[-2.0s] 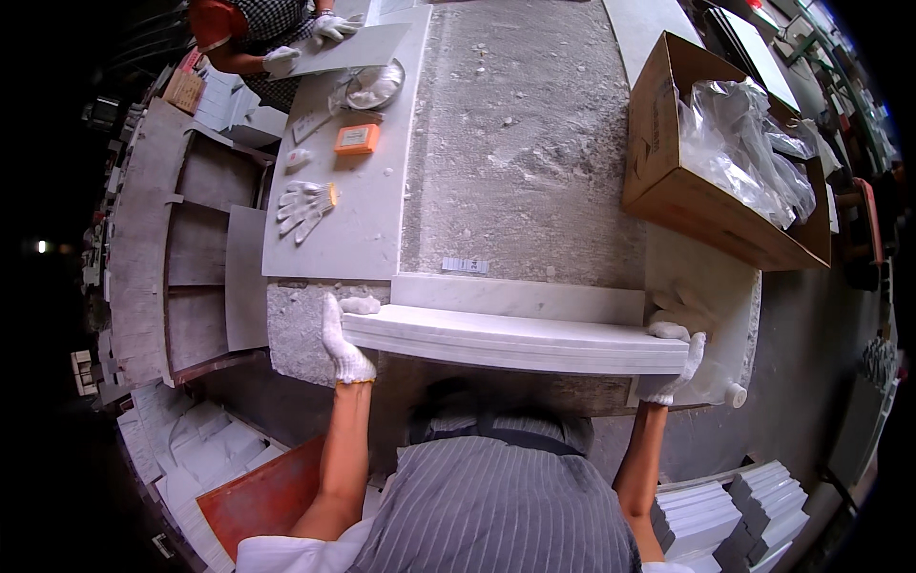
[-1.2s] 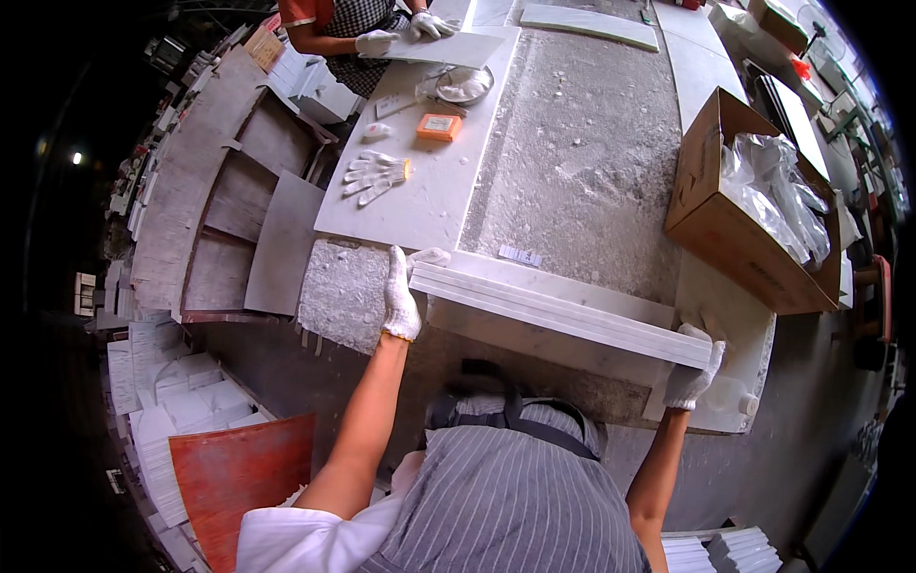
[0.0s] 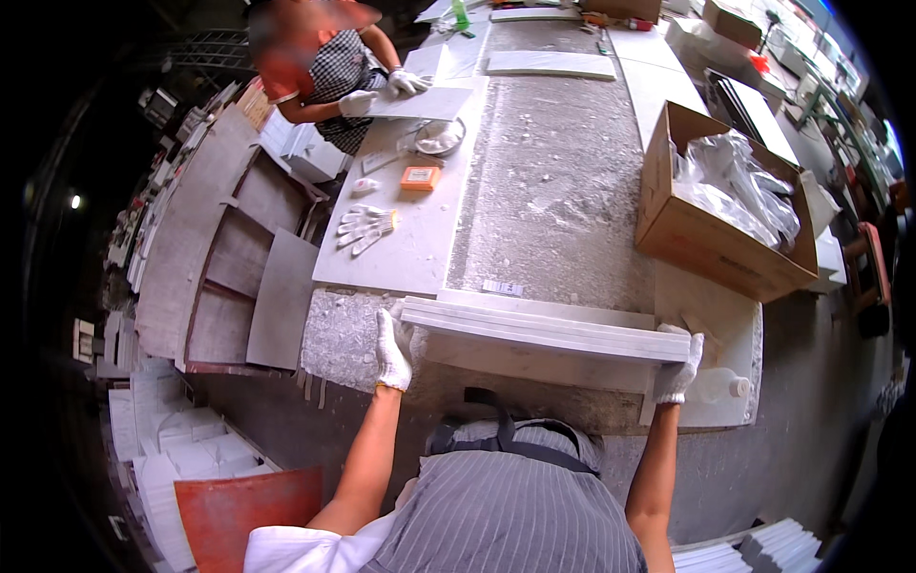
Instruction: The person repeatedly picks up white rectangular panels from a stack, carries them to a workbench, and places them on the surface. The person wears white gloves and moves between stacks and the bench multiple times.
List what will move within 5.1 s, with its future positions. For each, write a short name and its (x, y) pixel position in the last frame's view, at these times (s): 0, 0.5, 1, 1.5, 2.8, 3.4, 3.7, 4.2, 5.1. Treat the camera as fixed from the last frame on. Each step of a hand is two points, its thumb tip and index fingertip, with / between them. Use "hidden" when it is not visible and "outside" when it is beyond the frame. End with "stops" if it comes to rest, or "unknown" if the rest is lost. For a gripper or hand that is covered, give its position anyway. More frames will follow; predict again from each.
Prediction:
stack of white marble panels: (544, 338) (546, 338) (543, 338) (543, 337) (544, 339) (542, 336) (539, 341) (541, 358) (532, 451)
left hand: (381, 312)/(404, 301) (406, 324)/(405, 313) (421, 327)/(403, 312) (421, 326)/(405, 313) (416, 321)/(406, 313) (424, 332)/(401, 300) (440, 340)/(427, 299) (428, 368)/(428, 345) (433, 410)/(421, 381)
right hand: (702, 339)/(676, 330) (702, 336)/(676, 330) (702, 338)/(676, 330) (703, 340)/(676, 332) (706, 344)/(677, 332) (708, 341)/(679, 332) (703, 340)/(674, 335) (704, 356)/(680, 353) (688, 468)/(665, 460)

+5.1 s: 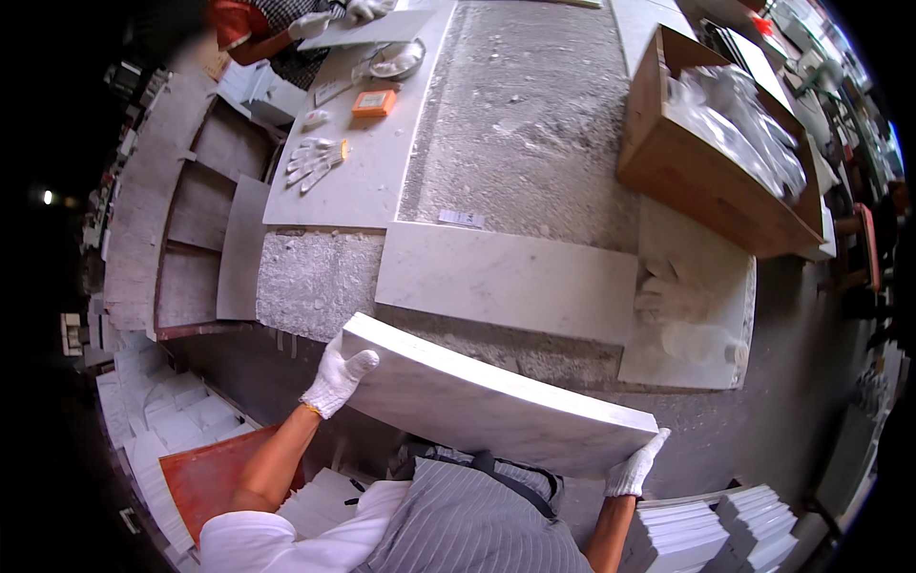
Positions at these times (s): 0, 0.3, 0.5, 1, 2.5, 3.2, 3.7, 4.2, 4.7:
stack of white marble panels: (494, 405) (593, 480) (656, 504) (765, 457) (807, 130) (745, 58) (700, 31) (677, 25) (675, 32)
left hand: (378, 359)/(368, 326) (520, 460)/(497, 413) (628, 496)/(615, 459) (786, 428)/(772, 406) (825, 131)/(807, 124) (780, 79)/(774, 83) (744, 85)/(727, 93) (688, 76)/(685, 67) (678, 66)/(676, 65)
right hand: (670, 432)/(645, 419) (694, 501)/(674, 483) (718, 531)/(704, 510) (787, 501)/(777, 486) (817, 107)/(806, 104) (708, 15)/(706, 19) outside outside outside

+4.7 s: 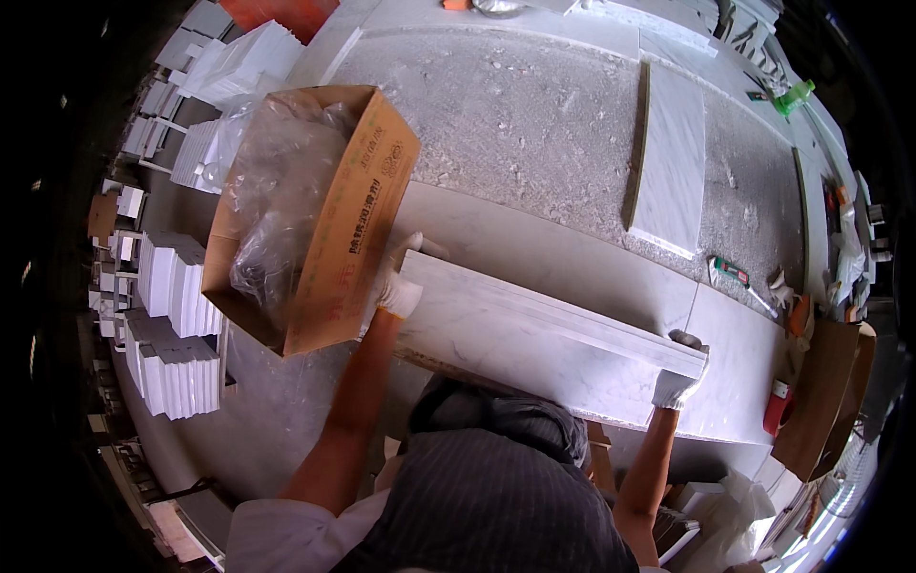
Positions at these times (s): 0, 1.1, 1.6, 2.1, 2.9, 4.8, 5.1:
stack of white marble panels: (544, 322) (554, 314) (561, 324) (552, 305) (561, 309) (581, 329) (581, 329)
left hand: (415, 234)/(437, 252) (407, 265)/(403, 227) (378, 237)/(416, 236) (366, 129)/(367, 121) (500, 321)/(502, 281) (555, 398)/(562, 382) (562, 397)/(570, 380)
right hand: (709, 350)/(684, 341) (714, 355)/(695, 334) (716, 354)/(693, 334) (715, 355)/(692, 333) (713, 372)/(696, 349) (728, 400)/(712, 383) (720, 388)/(709, 375)

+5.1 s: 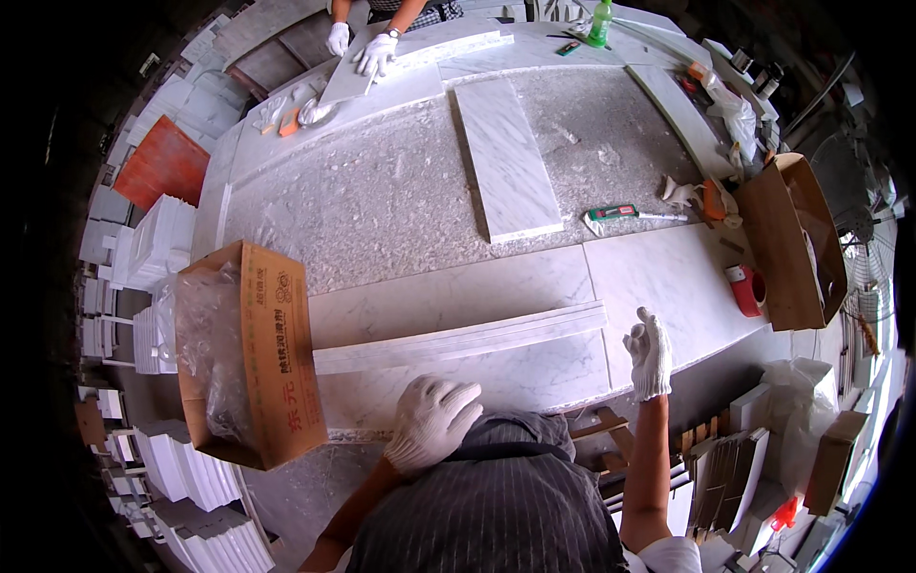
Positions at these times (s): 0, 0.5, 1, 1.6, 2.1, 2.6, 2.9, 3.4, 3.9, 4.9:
stack of white marble panels: (461, 345) (462, 344) (451, 344) (451, 346) (448, 347) (439, 358) (444, 345) (451, 353) (449, 355) (448, 348)
single white marble panel: hidden hidden hidden hidden hidden (433, 325) (437, 322) (489, 291) (689, 358) (461, 394)
left hand: (478, 407)/(476, 390) (463, 396)/(455, 366) (454, 373)/(441, 340) (452, 365)/(441, 340) (453, 363)/(442, 339) (454, 363)/(444, 341) (453, 361)/(443, 338) (454, 362)/(444, 337) (460, 359)/(448, 334) (449, 358)/(446, 330)
right hand: (655, 317)/(641, 313) (642, 295)/(635, 286) (511, 316)/(511, 288) (503, 315)/(490, 305) (518, 325)/(496, 318) (509, 303)/(500, 301) (473, 326)/(479, 312) (548, 290)/(546, 277) (750, 414)/(758, 391) (492, 400)/(480, 388)

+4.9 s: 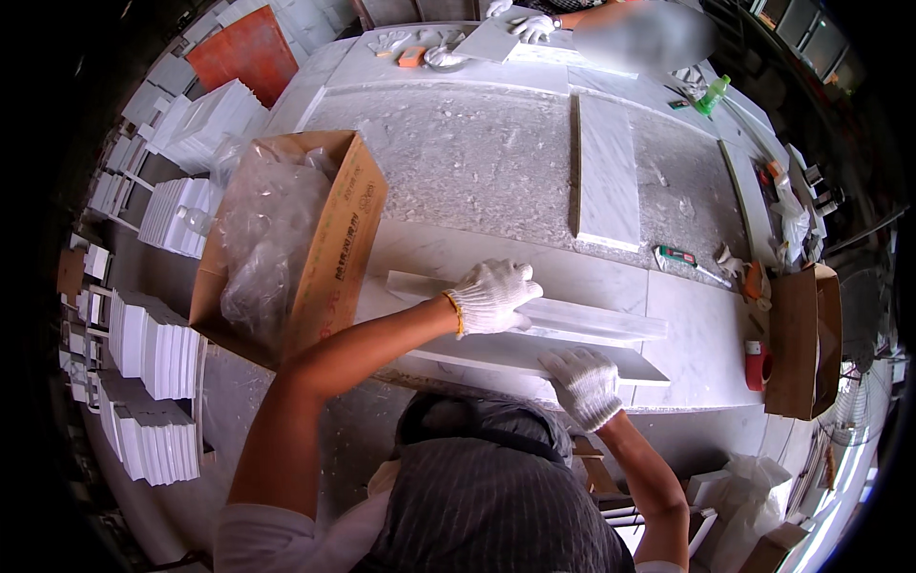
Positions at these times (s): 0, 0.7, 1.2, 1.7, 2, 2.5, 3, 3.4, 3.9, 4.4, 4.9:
single white marble panel: (527, 357) (525, 331) hidden hidden hidden hidden hidden hidden hidden hidden hidden
left hand: (525, 320)/(530, 294) (503, 337)/(530, 287) (493, 332)/(499, 289) (389, 269)/(408, 260) (379, 266)/(404, 276) (378, 265)/(400, 277) (389, 247)/(409, 261) (361, 251)/(400, 252) (366, 249)/(399, 256) (357, 258)/(381, 260) (360, 251)/(390, 251)
right hand: (553, 372)/(549, 356) (554, 347)/(553, 335) (667, 328)/(650, 312) (670, 328)/(657, 308) (683, 330)/(654, 309) (678, 325)/(657, 323) (677, 309)/(655, 306) (678, 308)/(654, 297) (684, 327)/(664, 308) (680, 354)/(663, 336) (679, 354)/(662, 336)

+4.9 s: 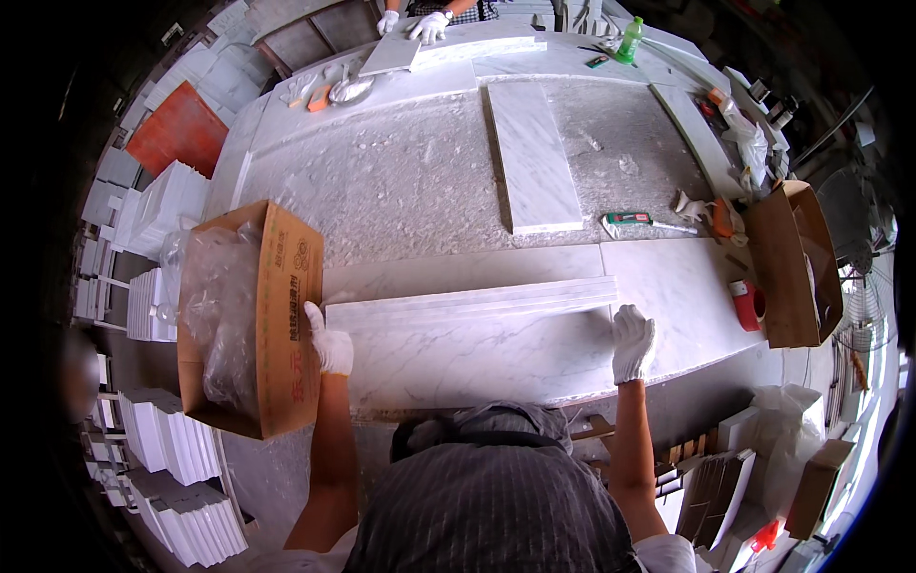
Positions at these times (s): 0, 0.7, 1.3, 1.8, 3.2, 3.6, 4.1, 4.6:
left hand: (308, 308)/(335, 300) (305, 330)/(326, 307) (344, 342)/(347, 343) (345, 341)/(349, 335) (359, 332)/(342, 325) (368, 329)/(343, 326) (371, 333)/(351, 333) (351, 338)/(311, 316)
right hand: (655, 321)/(633, 307) (673, 314)/(661, 291) (677, 294)/(653, 294) (655, 321)/(639, 317) (575, 310)/(596, 273) (582, 309)/(597, 282) (586, 308)/(591, 287) (576, 320)/(604, 276)

